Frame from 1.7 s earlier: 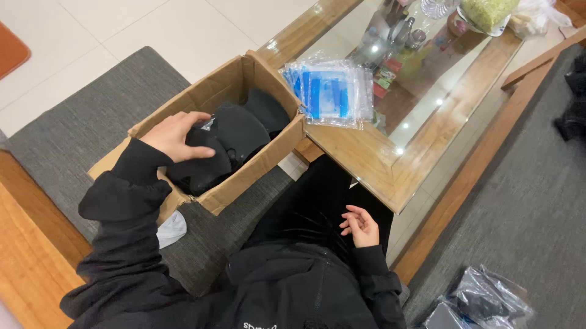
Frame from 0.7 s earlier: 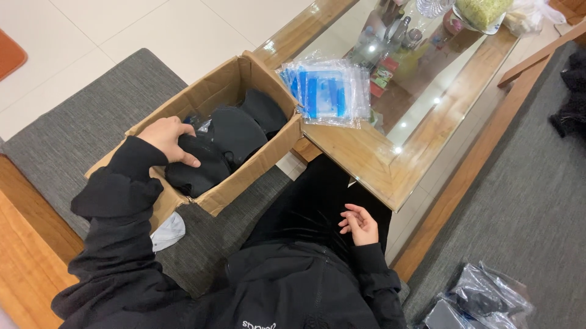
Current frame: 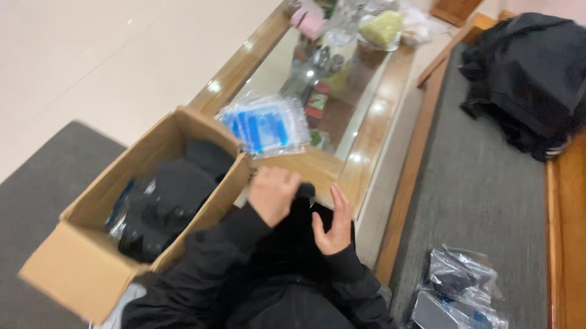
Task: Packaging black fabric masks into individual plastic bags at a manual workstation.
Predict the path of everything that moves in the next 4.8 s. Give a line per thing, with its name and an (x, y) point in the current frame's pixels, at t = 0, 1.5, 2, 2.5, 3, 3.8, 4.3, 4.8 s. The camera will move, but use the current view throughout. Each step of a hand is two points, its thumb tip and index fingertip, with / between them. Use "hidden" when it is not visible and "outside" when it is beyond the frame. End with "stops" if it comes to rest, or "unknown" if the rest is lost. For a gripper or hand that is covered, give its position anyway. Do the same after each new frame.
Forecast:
stack of black fabric masks: (295, 200) (310, 191) (307, 195) (306, 197) (299, 198) stops
black fabric mask: hidden hidden hidden hidden (331, 190) (344, 190) (340, 188) (346, 191)
left hand: (291, 190)/(295, 183) (318, 202)/(309, 190) (319, 200)/(300, 189) (315, 203)/(299, 191) (311, 206)/(297, 196) (308, 209)/(299, 196) stops
right hand: (315, 213)/(332, 187) (319, 198)/(328, 188) (320, 211)/(337, 193) (322, 210)/(325, 205) (341, 199)/(343, 197) (342, 209)/(347, 197) (338, 208)/(344, 195) (332, 208)/(335, 195)

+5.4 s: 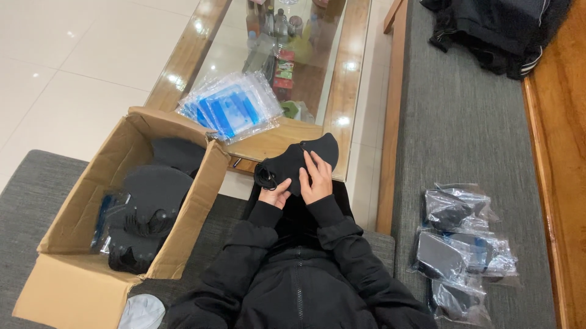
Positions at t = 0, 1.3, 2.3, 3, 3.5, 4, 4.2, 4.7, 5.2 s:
black fabric mask: hidden (294, 158) (324, 152) stops
right hand: (302, 168)/(305, 150) (300, 173)/(300, 169) (334, 162)/(342, 156) (315, 168)/(321, 157) (303, 180)/(312, 158) (303, 180)/(309, 159) (303, 179)/(302, 174) stops

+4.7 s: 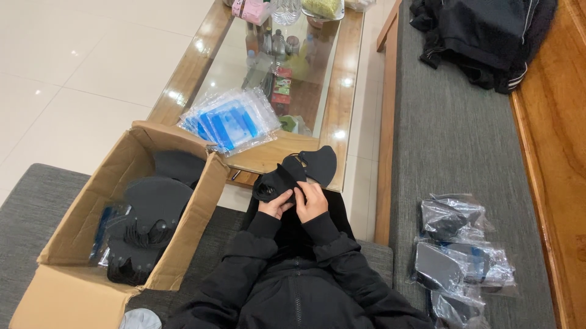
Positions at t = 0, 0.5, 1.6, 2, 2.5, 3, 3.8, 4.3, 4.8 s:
black fabric mask: (290, 172) (292, 170) (318, 162) (318, 163) stops
right hand: (296, 188)/(297, 183) (298, 187)/(298, 180) (326, 173)/(330, 168) (325, 175)/(337, 166) (305, 183)/(310, 174) (296, 197)/(309, 178) (299, 196)/(301, 188) (302, 193)/(302, 188) (298, 192)/(296, 188)

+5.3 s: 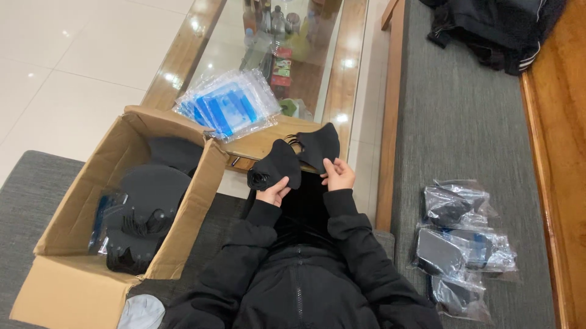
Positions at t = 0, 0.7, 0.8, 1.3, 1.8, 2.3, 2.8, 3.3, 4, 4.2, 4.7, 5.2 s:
stack of black fabric masks: (276, 167) (277, 170) (280, 172) (284, 175) (286, 171) (287, 172) (285, 172) (285, 175) (286, 174) (285, 175) (278, 176) (276, 167)
black fabric mask: hidden hidden hidden hidden hidden hidden hidden hidden hidden hidden (298, 160) (323, 148)
right hand: (325, 160)/(329, 160) (329, 164)/(339, 160) (329, 163)/(342, 155) (331, 163)/(337, 155) (301, 183)/(312, 164) (306, 179)/(313, 160) (307, 179)/(312, 161) (311, 175)/(312, 157) (310, 176)/(311, 157) (305, 179)/(305, 165) (307, 177)/(301, 173) (330, 159)/(333, 157)

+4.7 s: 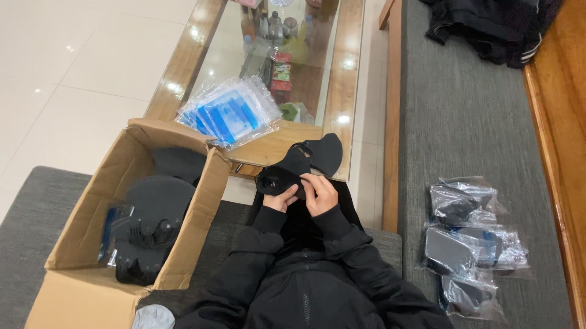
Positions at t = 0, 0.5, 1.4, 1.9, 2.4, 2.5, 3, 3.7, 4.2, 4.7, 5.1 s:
stack of black fabric masks: (277, 179) (275, 170) (281, 171) (283, 168) (288, 174) (287, 175) (286, 178) (284, 179) (275, 171) (278, 175) (275, 166)
black fabric mask: (293, 164) (321, 149) (320, 149) (319, 146) (319, 146) (319, 146) (319, 146) (319, 146) (319, 146) (319, 146) hidden
black fabric mask: hidden hidden hidden hidden hidden hidden hidden hidden (289, 160) (289, 157) (317, 144)
left hand: (299, 185)/(286, 176) (287, 178)/(281, 175) (292, 181)/(281, 173) (297, 177)/(284, 170) (302, 184)/(285, 174) (303, 186)/(288, 174) (305, 187)/(293, 178) (303, 188)/(289, 178) (295, 176)/(278, 167) (296, 178)/(284, 170) (291, 178)/(281, 171)
right hand: (305, 180)/(300, 176) (330, 160)/(332, 158) (328, 158)/(334, 151) (300, 171)/(310, 151) (306, 165)/(310, 145) (305, 163)/(305, 147) (307, 162)/(305, 161) (305, 167)/(306, 167) (294, 179)/(295, 174) (303, 170)/(303, 166) (327, 156)/(330, 156)

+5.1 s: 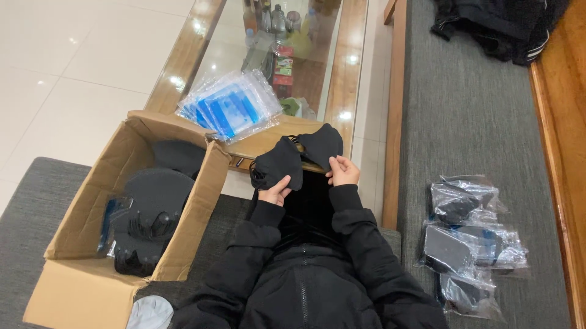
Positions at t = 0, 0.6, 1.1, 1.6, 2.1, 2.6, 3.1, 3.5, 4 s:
stack of black fabric masks: (277, 166) (274, 166) (277, 166) (285, 168) (291, 170) (291, 176) (287, 170) (279, 170) (278, 167)
black fabric mask: hidden hidden hidden hidden hidden hidden hidden (295, 161) (320, 140)
left hand: (294, 180)/(284, 171) (284, 177)/(275, 172) (289, 176)/(278, 166) (298, 179)/(287, 169) (303, 183)/(287, 172) (307, 184)/(288, 175) (301, 179)/(283, 170) (298, 178)/(285, 169) (291, 182)/(284, 177)
right hand: (331, 157)/(334, 157) (336, 157)/(338, 157) (329, 161)/(337, 153) (330, 161)/(328, 153) (304, 175)/(316, 156) (313, 163)/(314, 156) (304, 175)/(306, 172) (302, 179)/(302, 175) (326, 162)/(328, 159)

